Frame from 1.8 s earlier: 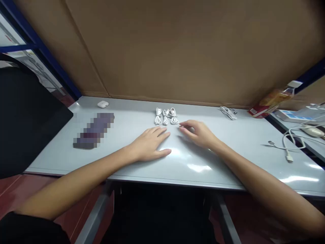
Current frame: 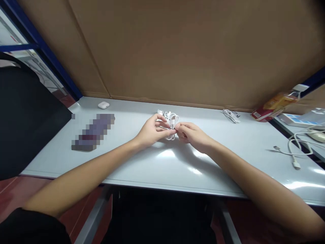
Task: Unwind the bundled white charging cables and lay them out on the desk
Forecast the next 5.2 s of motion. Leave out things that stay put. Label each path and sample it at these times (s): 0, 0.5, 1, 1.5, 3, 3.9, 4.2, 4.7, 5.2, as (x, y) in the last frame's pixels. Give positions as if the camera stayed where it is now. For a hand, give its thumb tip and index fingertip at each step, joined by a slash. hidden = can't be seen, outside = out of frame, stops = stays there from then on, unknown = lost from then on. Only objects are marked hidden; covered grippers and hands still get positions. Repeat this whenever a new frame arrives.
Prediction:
white charging cable: (173, 127) (172, 126) (174, 140) (173, 145) (178, 147) (215, 151) (228, 147) stops
white charging cable: (167, 116) (167, 116) (167, 116) (167, 116) (167, 116) (167, 116) (168, 123) (172, 129) (170, 127)
black twist tie: (174, 128) (173, 128) (175, 133) (176, 128) (203, 123) stops
black twist tie: (169, 119) (169, 119) (169, 119) (169, 119) (169, 119) (169, 119) (170, 125) (173, 130) (173, 128)
left hand: (175, 132)/(167, 123) (171, 127)/(176, 125) (171, 141)/(176, 128) (173, 127)/(173, 133) (177, 143)/(174, 138) (169, 135)/(171, 129) (170, 135)/(172, 134) (173, 136)/(173, 134) (175, 132)/(172, 128)
right hand: (175, 130)/(185, 135) (175, 130)/(178, 138) (180, 131)/(179, 136) (180, 129)/(180, 133) (180, 152)/(170, 136) (201, 148)/(191, 146) (201, 143)/(199, 140) (177, 132)/(175, 135) (177, 127)/(176, 131)

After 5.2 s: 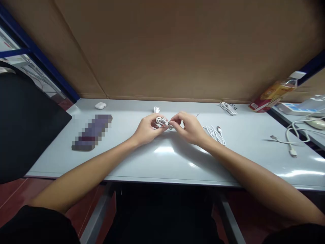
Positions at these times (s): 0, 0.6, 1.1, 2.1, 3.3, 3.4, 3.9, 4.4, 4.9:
white charging cable: (164, 123) (162, 125) (165, 128) (175, 140) (197, 138) stops
black twist tie: (169, 123) (170, 122) (170, 125) (160, 138) (170, 119) (172, 123) (171, 121) (195, 119) (194, 118)
left hand: (170, 127)/(167, 123) (165, 125)/(167, 123) (169, 131)/(169, 127) (159, 124)/(166, 120) (168, 120)/(167, 126) (170, 128)/(166, 133) (168, 128)/(166, 131) (167, 131)/(167, 130) (165, 128)/(164, 127)
right hand: (171, 122)/(171, 126) (171, 123)/(172, 129) (172, 124)/(173, 127) (166, 134)/(166, 137) (175, 116)/(176, 119) (175, 119)/(175, 123) (179, 119)/(178, 123) (204, 121)/(205, 123) (202, 122)/(207, 123)

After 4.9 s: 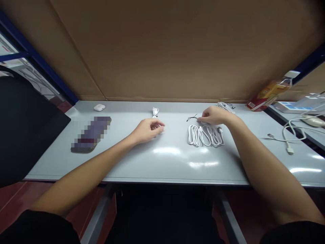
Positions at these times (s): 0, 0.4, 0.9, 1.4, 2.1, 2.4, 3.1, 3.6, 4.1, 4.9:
white charging cable: (155, 114) (155, 116) (168, 123) (162, 131) (168, 134) (170, 135) (171, 135) (172, 133) (183, 140) (185, 141)
black twist tie: (155, 116) (155, 117) (168, 123) (164, 129) (171, 130) (172, 127) (170, 130) (166, 125) (166, 125) (168, 128)
left hand: (164, 128)/(163, 127) (158, 122)/(156, 117) (169, 129)/(165, 122) (165, 124)/(162, 118) (169, 138)/(172, 137) (166, 142)/(176, 134) (172, 132)/(170, 132) (168, 125)/(166, 126) (166, 123)/(166, 124) (167, 133)/(166, 132)
right hand: (200, 121)/(205, 123) (190, 118)/(194, 120) (172, 124)/(169, 128) (166, 130)/(166, 137) (173, 130)/(176, 136) (173, 127)/(176, 132) (170, 137)/(172, 132) (166, 140)/(165, 130) (179, 135)/(186, 140) (174, 126)/(172, 131)

